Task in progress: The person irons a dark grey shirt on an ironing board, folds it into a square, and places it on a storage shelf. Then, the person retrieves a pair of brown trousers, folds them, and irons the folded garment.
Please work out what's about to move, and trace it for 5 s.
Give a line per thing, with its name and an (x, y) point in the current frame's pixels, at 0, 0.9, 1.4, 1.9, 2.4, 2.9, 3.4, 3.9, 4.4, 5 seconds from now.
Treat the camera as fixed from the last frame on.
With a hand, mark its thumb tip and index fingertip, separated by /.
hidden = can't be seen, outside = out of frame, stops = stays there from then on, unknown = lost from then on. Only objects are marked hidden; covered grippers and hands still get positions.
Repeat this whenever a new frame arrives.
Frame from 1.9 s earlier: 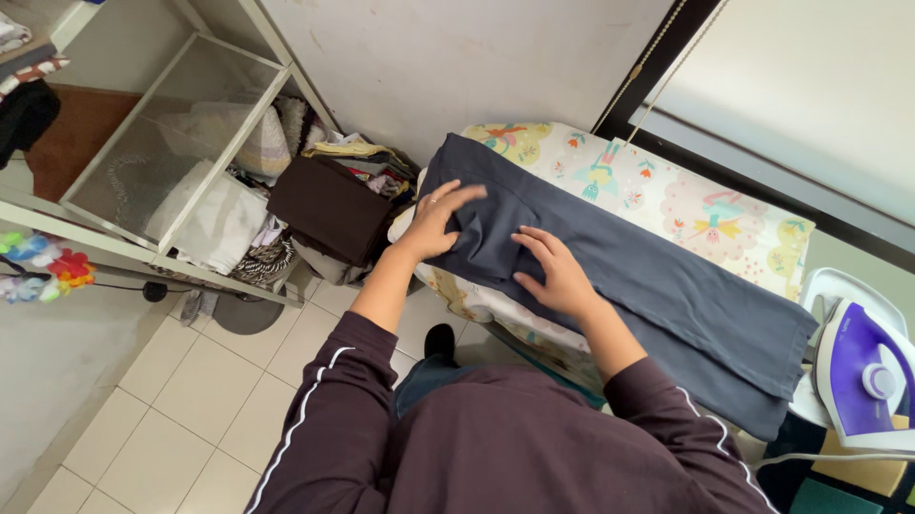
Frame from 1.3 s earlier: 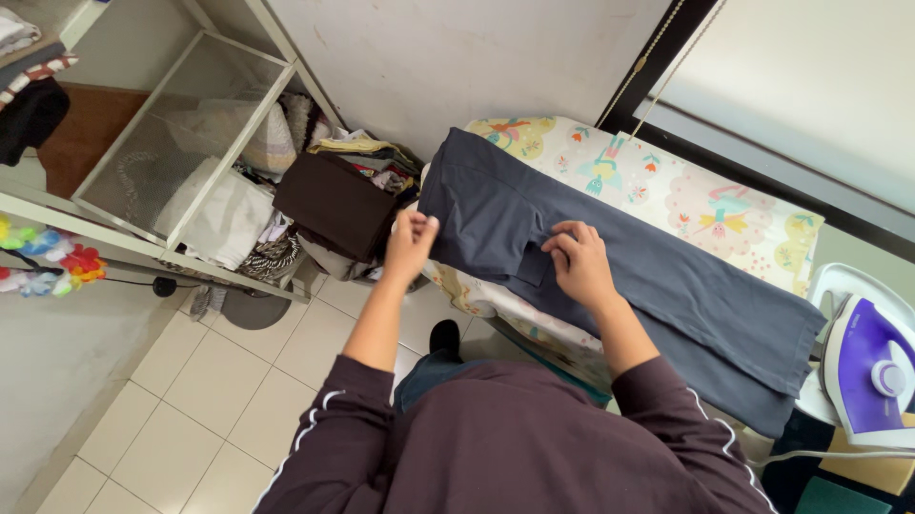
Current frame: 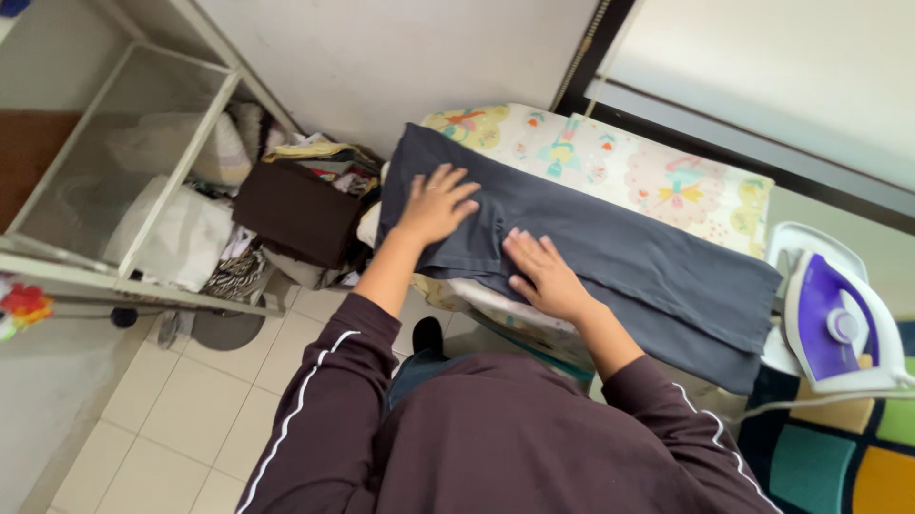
dark grey shirt: (579, 253) (560, 228) (560, 228) (567, 243) (567, 269) (553, 237) (563, 236) (570, 238) (561, 260) (605, 252)
purple and white iron: (841, 323) (841, 323) (820, 257) (631, 229) (586, 236) (702, 251) (686, 262) (654, 276) (555, 208) (491, 182)
left hand: (472, 207)/(472, 187) (639, 274)/(652, 229) (559, 241)/(562, 231) (510, 236)/(512, 221) (492, 235)/(498, 236) (491, 229)/(493, 216) (517, 225)/(513, 203) (539, 248)/(543, 230) (395, 157)/(387, 151) (421, 130)/(414, 137)
right hand: (515, 278)/(508, 243) (773, 264)/(818, 241) (803, 228)/(836, 212) (596, 216)/(623, 203) (554, 239)/(572, 216) (670, 253)/(694, 228) (658, 260)/(679, 237) (627, 272)/(649, 253) (535, 205)/(552, 180) (485, 192)/(489, 164)

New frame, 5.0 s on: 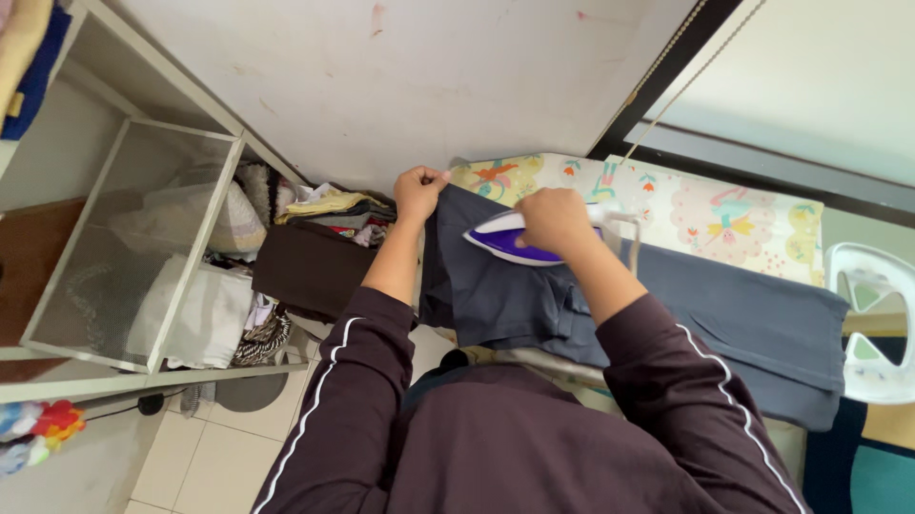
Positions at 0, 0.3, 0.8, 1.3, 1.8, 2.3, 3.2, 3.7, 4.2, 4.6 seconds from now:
dark grey shirt: (650, 288) (620, 296) (611, 273) (584, 264) (584, 264) (609, 264) (606, 277) (607, 278) (596, 271) (598, 266)
purple and white iron: (532, 237) (610, 234) (645, 317) (857, 293) (860, 296) (878, 316) stops
left hand: (446, 174)/(439, 181) (445, 175)/(435, 180) (470, 180)/(458, 163) (646, 295)/(638, 247) (644, 334)/(644, 298) (480, 296)/(479, 293) (438, 291)/(423, 258) (477, 213)/(488, 192) (459, 209)/(447, 202) (459, 224)/(444, 194)
right hand: (523, 243)/(525, 211) (589, 231)/(610, 203) (627, 328)/(631, 296) (837, 275)/(878, 270) (842, 266)/(904, 248) (564, 298)/(563, 282) (497, 310)/(489, 272) (516, 280)/(533, 242) (528, 264)/(543, 234) (532, 259)/(544, 228)

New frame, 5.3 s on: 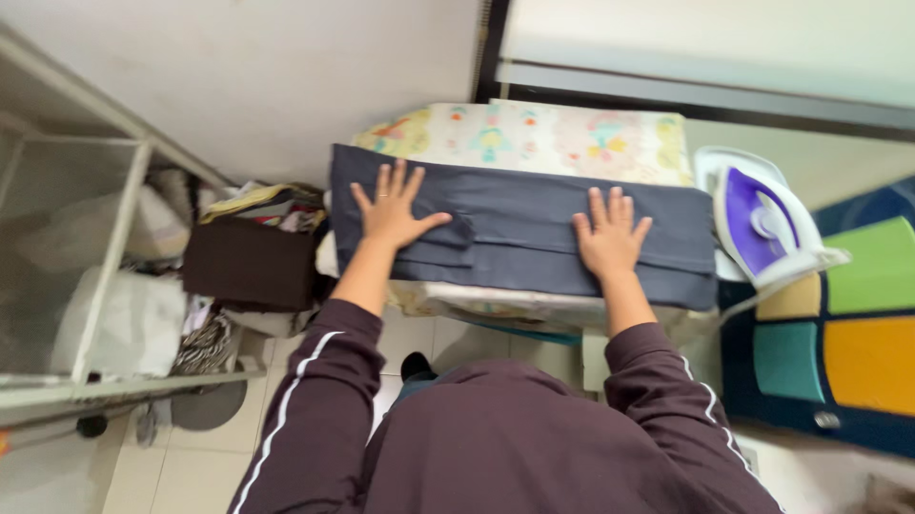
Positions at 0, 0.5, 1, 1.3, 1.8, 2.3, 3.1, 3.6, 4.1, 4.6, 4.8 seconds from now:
dark grey shirt: (522, 228) (505, 219) (511, 225) (524, 223) (520, 218) (440, 214) (535, 219) (542, 214) stops
left hand: (448, 220)/(417, 168) (601, 206)/(579, 159) (668, 230)/(657, 183) (579, 201)/(566, 166) (478, 214)/(494, 194) (365, 191)/(365, 178) (457, 230)/(430, 194) (481, 223)/(447, 181) (526, 194)/(511, 165) (573, 232)/(559, 192) (595, 243)/(582, 195)
right hand: (578, 218)/(596, 190) (707, 260)/(730, 260) (704, 234)/(695, 238) (710, 220)/(713, 204) (620, 124)/(628, 88) (492, 171)/(489, 162) (628, 183)/(642, 187) (646, 229)/(655, 225) (585, 192)/(600, 162) (611, 235)/(626, 202) (709, 193)/(739, 170)

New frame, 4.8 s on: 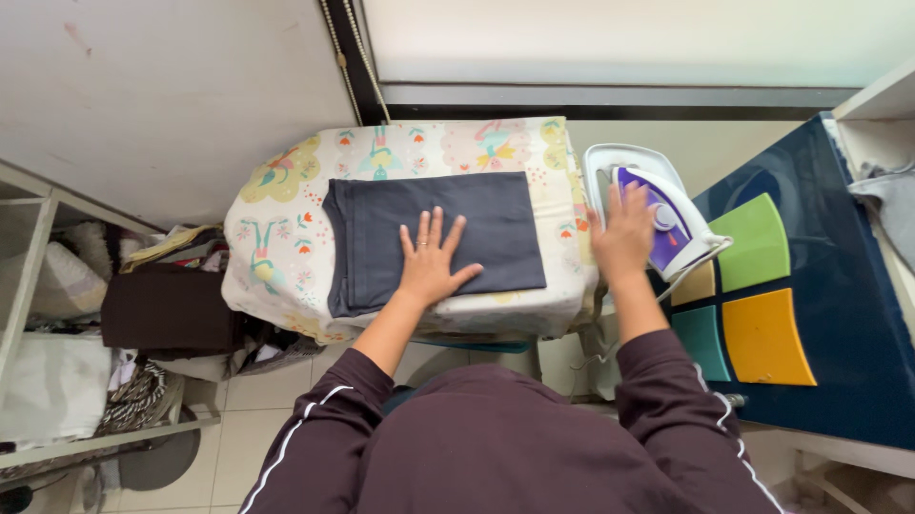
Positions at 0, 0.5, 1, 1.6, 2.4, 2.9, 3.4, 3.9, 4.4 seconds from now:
dark grey shirt: (433, 237) (433, 237) (447, 241) (444, 241) (450, 251) (450, 251) (450, 251) (454, 246) (450, 236)
purple and white iron: (662, 221) (642, 230) (504, 294) (515, 288) (404, 207) (482, 226) (535, 208) (582, 200) (582, 200)
left hand: (478, 268)/(462, 221) (450, 299)/(460, 269) (364, 324)/(362, 312) (348, 320)/(346, 317) (362, 286)/(353, 274) (386, 245)/(378, 237) (398, 215)/(377, 182) (380, 205)/(379, 187) (367, 183)/(365, 170)
right hand: (589, 211)/(615, 186) (610, 205)/(653, 203) (477, 305)/(506, 280) (485, 296)/(516, 276) (381, 207)/(407, 185) (458, 229)/(485, 198) (505, 201)/(542, 188) (543, 178)/(556, 147) (521, 179)/(510, 172)

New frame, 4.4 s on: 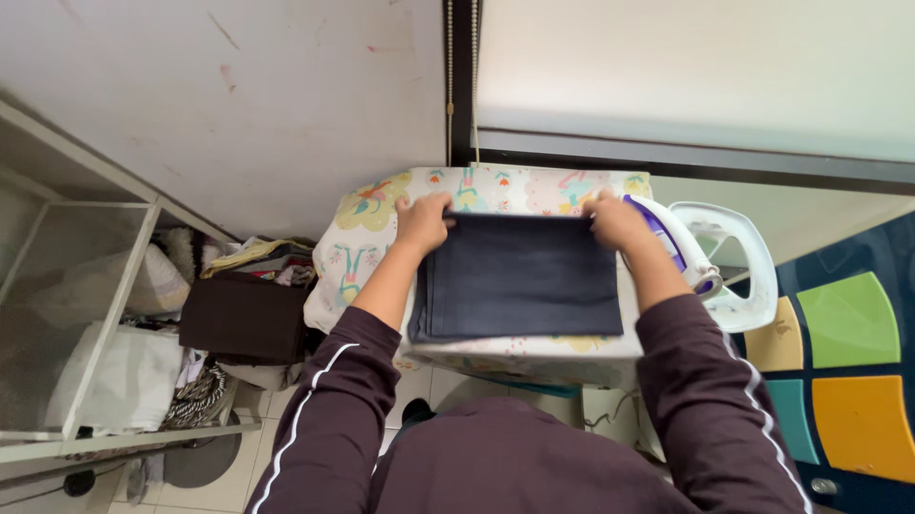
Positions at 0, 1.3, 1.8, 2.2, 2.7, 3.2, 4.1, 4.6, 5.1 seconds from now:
dark grey shirt: (518, 276) (491, 266) (496, 269) (492, 265) (499, 262) (495, 269) (486, 263) (497, 266) (506, 263)
purple and white iron: (669, 248) (669, 248) (645, 264) (552, 322) (458, 309) (591, 321) (497, 221) (480, 200) (583, 239)
left hand: (446, 219)/(447, 207) (404, 291)/(400, 267) (397, 291)/(381, 282) (389, 298)/(373, 285) (388, 296)/(374, 289) (403, 299)/(384, 275) (409, 238)/(399, 229) (417, 198)/(412, 200) (417, 195)/(410, 197)
right hand: (597, 226)/(587, 218) (576, 289)/(592, 260) (624, 240)/(651, 228) (520, 322)/(552, 306) (431, 315)/(448, 292) (556, 317)/(590, 304) (475, 222)/(494, 193) (459, 202)/(476, 174) (559, 240)/(583, 210)

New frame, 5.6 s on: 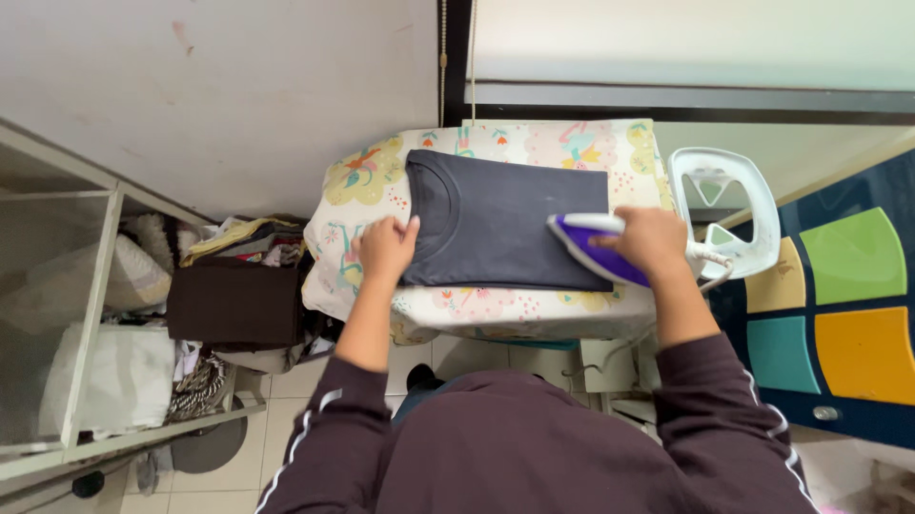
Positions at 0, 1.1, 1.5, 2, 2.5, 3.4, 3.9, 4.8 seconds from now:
dark grey shirt: (508, 223) (511, 227) (512, 227) (512, 227) (512, 227) (500, 230) (405, 328) outside
purple and white iron: (620, 247) (478, 285) (471, 240) (582, 250) (733, 217) (746, 222) (746, 222) hidden
left hand: (416, 223)/(402, 236) (406, 285)/(399, 283) (405, 296)/(412, 254) (413, 289)/(416, 257) (554, 271)/(553, 240) (492, 249)/(486, 254) (355, 350)/(344, 336) outside
right hand: (589, 247)/(618, 220) (462, 302)/(467, 271) (448, 238)/(463, 211) (549, 247)/(576, 226) (717, 190)/(743, 186) (530, 190)/(533, 167) (414, 265)/(395, 242) outside

